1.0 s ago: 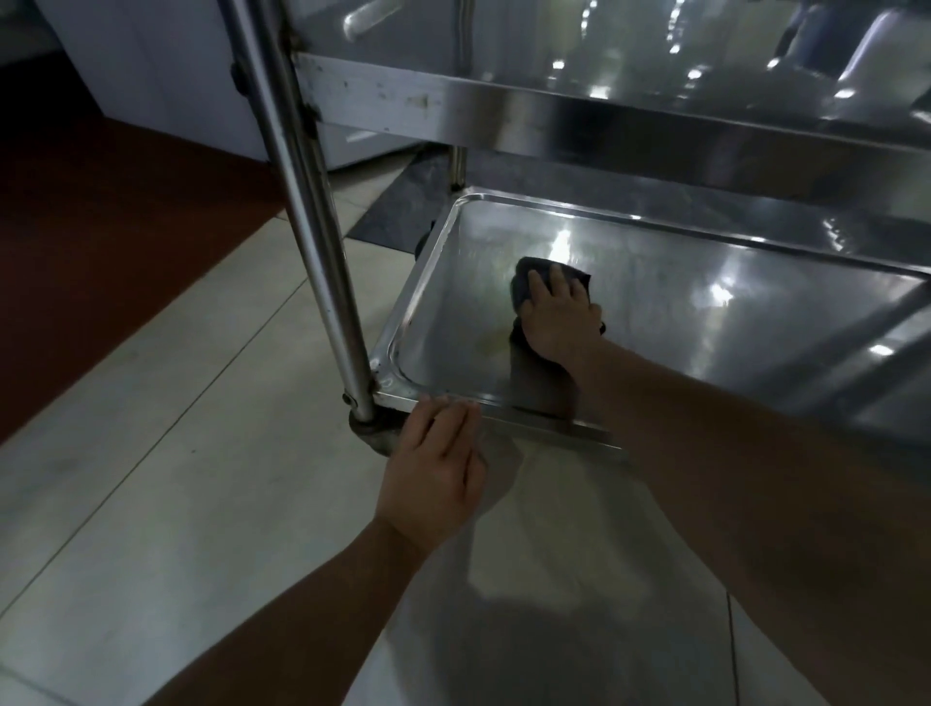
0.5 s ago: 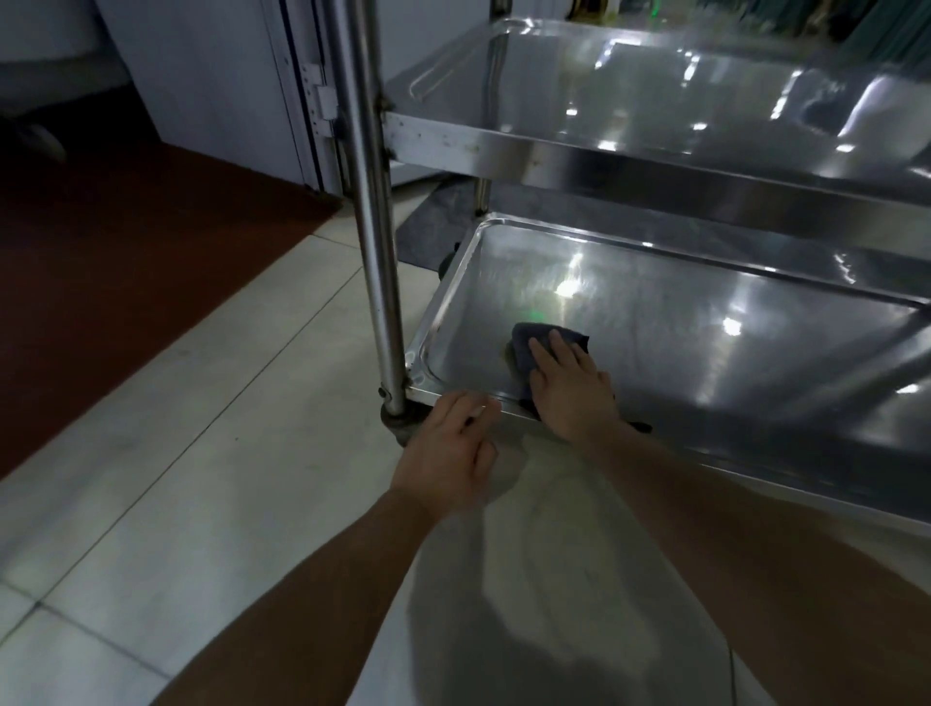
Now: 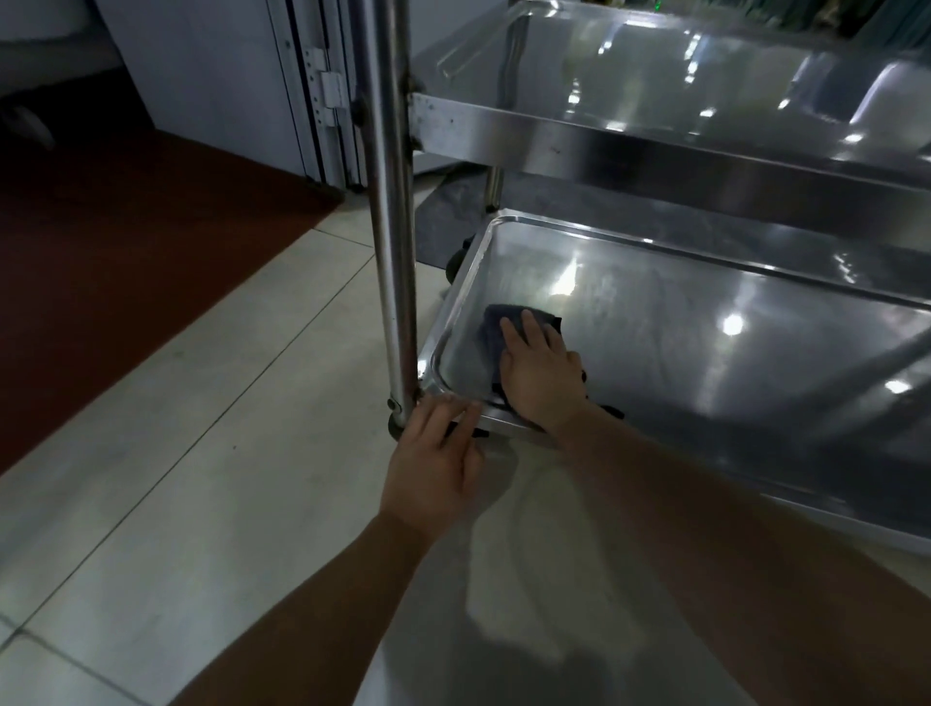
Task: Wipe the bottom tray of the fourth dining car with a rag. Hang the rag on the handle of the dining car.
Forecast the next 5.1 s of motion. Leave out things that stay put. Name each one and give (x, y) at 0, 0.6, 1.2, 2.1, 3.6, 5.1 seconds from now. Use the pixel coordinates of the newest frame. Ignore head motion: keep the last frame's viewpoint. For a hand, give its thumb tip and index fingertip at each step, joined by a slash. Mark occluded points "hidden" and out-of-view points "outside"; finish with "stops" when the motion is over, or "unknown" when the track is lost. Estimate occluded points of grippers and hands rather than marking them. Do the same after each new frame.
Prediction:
dark gray rag: (519, 338) (479, 307) (635, 436) outside hidden hidden
left hand: (465, 439)/(470, 407) (452, 438)/(467, 411) (571, 473)/(575, 444) outside unknown
right hand: (509, 351)/(511, 318) (470, 317)/(467, 291) (637, 479)/(622, 424) outside unknown

